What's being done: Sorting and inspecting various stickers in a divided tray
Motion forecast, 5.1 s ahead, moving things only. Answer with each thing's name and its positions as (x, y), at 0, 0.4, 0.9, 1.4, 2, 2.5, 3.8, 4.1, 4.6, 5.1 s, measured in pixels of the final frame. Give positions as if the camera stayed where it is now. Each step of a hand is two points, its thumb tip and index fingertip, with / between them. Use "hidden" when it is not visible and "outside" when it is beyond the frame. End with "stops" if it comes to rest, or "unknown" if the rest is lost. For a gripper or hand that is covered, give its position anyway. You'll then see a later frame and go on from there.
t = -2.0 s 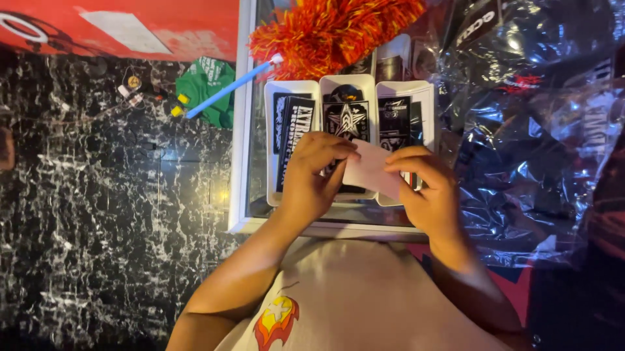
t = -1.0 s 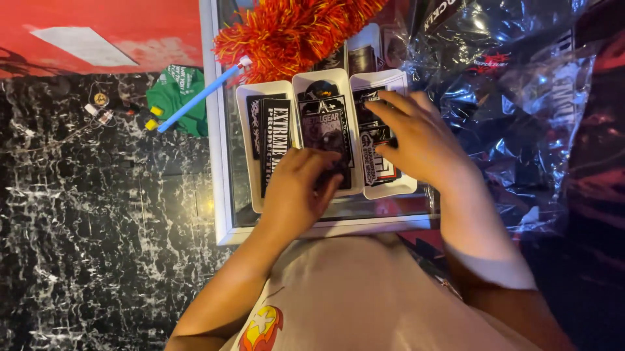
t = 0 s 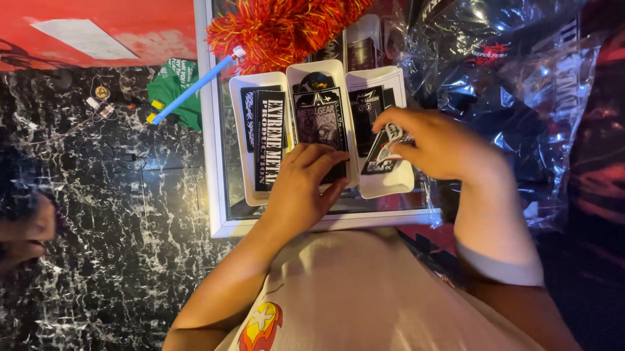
red-edged sticker with white letters: (385, 152) (391, 142) (357, 134) (333, 118) (303, 107) stops
white GR store merch sticker: (388, 146) (376, 132) (334, 132) (274, 115) (331, 109) (315, 97) stops
stack of Rebel skull stickers: (381, 159) (367, 165) (317, 143) (267, 138) (281, 148) (325, 141) (337, 144) (338, 146) (334, 149) (346, 139)
left hand: (345, 180)/(347, 156) (369, 155)/(381, 138) (327, 148)/(327, 136) (280, 136)/(274, 123) (283, 144)/(287, 129) (302, 147)/(306, 141) (311, 141)/(314, 139) (310, 141)/(313, 139) (309, 141)/(309, 130) (298, 144)/(306, 139)
right hand: (393, 151)/(377, 123) (381, 159)/(366, 106) (357, 131)/(365, 114) (344, 114)/(350, 79) (335, 106)/(343, 84) (338, 134)/(345, 120) (340, 139)/(343, 131) (338, 140)/(339, 129) (338, 141)/(337, 129) (343, 139)/(342, 128)

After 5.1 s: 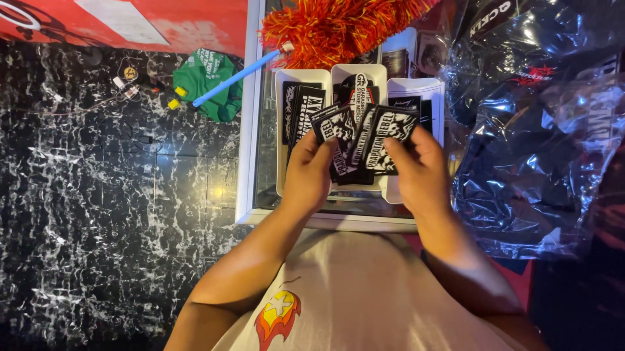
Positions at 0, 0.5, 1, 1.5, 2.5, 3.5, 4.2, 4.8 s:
stack of Rebel skull stickers: (383, 139) (377, 139) (384, 135) (409, 125) (404, 162) (428, 173) stops
stack of Prapatan Rebel text stickers: (324, 122) (318, 122) (331, 124) (311, 132) (329, 144) (363, 148) (370, 140) (372, 146)
left hand: (335, 139)/(344, 135) (340, 134)/(342, 131) (336, 135)/(344, 132) (309, 126)/(313, 116) (326, 140)/(333, 127) (348, 140)/(349, 139) (336, 137)/(346, 122) (359, 153)/(373, 134)
right hand: (380, 139)/(380, 128) (378, 140)/(381, 127) (378, 135)/(380, 122) (413, 124)/(418, 106) (404, 163)/(413, 127) (372, 147)/(377, 130) (381, 139)/(383, 131) (372, 150)/(381, 156)

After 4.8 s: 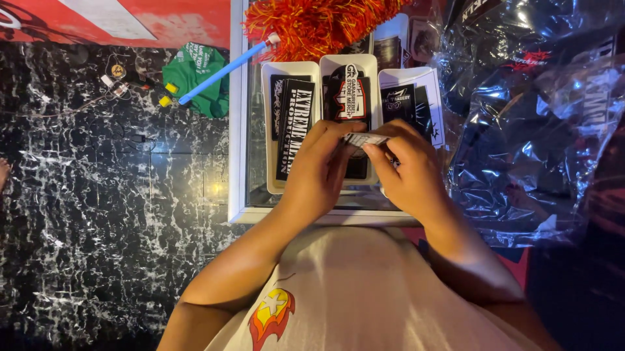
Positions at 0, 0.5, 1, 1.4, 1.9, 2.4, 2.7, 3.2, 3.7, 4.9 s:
stack of Prapatan Rebel text stickers: (364, 140) (355, 144) (363, 144) (388, 142) (384, 150) (396, 152) (390, 164) (394, 145) (384, 144) (366, 134)
left hand: (351, 148)/(365, 128) (346, 152)/(348, 130) (345, 151)/(350, 138) (349, 145)/(358, 142) (360, 150)/(367, 147) (359, 149)/(370, 148) (364, 155)/(369, 153) (363, 150)/(362, 129) (356, 148)/(359, 140) (366, 142)/(362, 119)
right hand: (364, 144)/(374, 150) (364, 150)/(362, 142) (369, 146)/(365, 143) (409, 142)/(406, 135) (410, 150)/(404, 143) (422, 158)/(410, 134) (440, 158)/(404, 134) (418, 148)/(416, 132) (413, 145)/(407, 135) (393, 159)/(382, 153)

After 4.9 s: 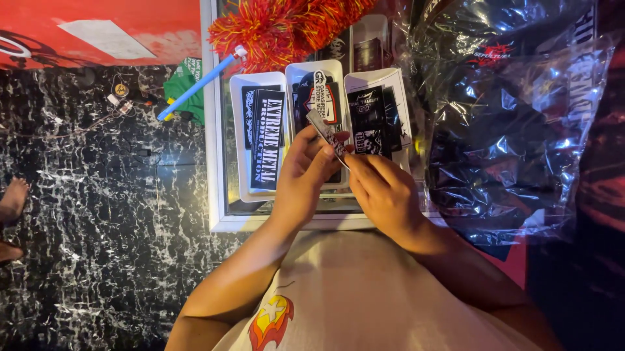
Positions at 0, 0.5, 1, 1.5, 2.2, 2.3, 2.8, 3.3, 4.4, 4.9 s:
stack of Prapatan Rebel text stickers: (329, 138) (359, 159) (355, 141) (352, 146) (297, 148) (293, 149) (304, 127) (314, 159) (278, 129) (264, 120)
left hand: (329, 147)/(328, 124) (345, 174)/(355, 174) (327, 145)/(336, 140) (327, 148)/(332, 146) (271, 151)/(276, 147) (267, 153)/(270, 150) (293, 154)/(284, 129) (319, 182)/(323, 139) (267, 137)/(266, 128) (254, 122)/(248, 115)
right hand: (356, 163)/(343, 157) (372, 156)/(368, 132) (384, 141)/(377, 136) (382, 146)/(373, 140) (335, 150)/(330, 145) (329, 149)/(322, 146) (335, 152)/(335, 142) (348, 167)/(340, 141) (338, 154)/(337, 124) (375, 140)/(375, 119)

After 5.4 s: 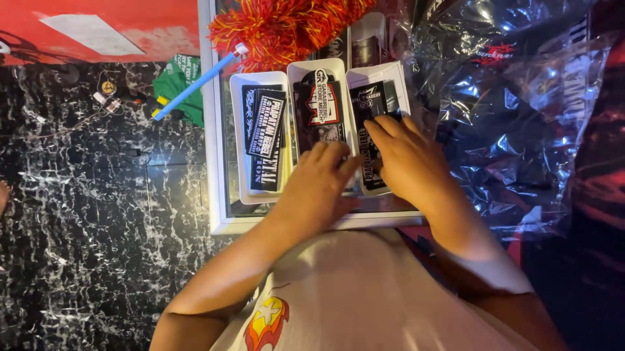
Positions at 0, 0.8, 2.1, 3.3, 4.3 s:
stack of Rebel skull stickers: (371, 162) (379, 166) (325, 147) (333, 139) (341, 134)
left hand: (357, 199)/(361, 159) (363, 202)/(365, 176) (308, 155)/(312, 144) (337, 150)/(332, 158) (320, 146)/(321, 139)
right hand: (385, 162)/(369, 127) (388, 161)/(380, 143) (337, 153)/(330, 139) (341, 153)/(356, 142) (359, 137)/(364, 123)

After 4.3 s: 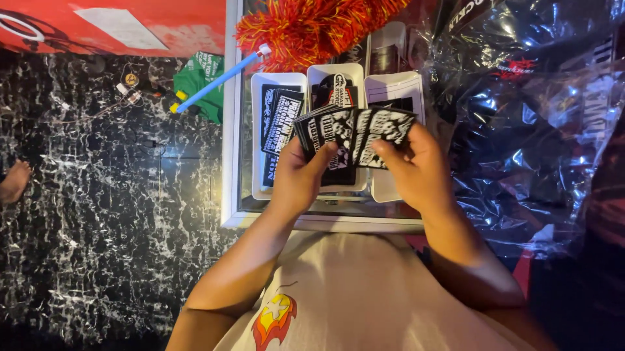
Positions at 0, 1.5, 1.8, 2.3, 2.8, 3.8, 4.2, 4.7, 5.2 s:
stack of Rebel skull stickers: (355, 137) (352, 140) (344, 141) (337, 150) (340, 152) (342, 153) (342, 154) (342, 162) (352, 142)
left hand: (333, 148)/(335, 141) (336, 146)/(339, 141) (332, 152)/(341, 139) (321, 155)/(326, 143) (322, 156)/(331, 140) (330, 157)/(333, 141) (331, 159)/(335, 148) (338, 168)/(337, 126) (336, 145)/(343, 144)
right hand: (373, 141)/(379, 128) (360, 145)/(366, 126) (357, 154)/(351, 139) (350, 153)/(342, 141) (354, 155)/(346, 142) (353, 155)/(347, 142) (354, 155)/(345, 146) (355, 160)/(348, 146) (361, 150)/(372, 135)

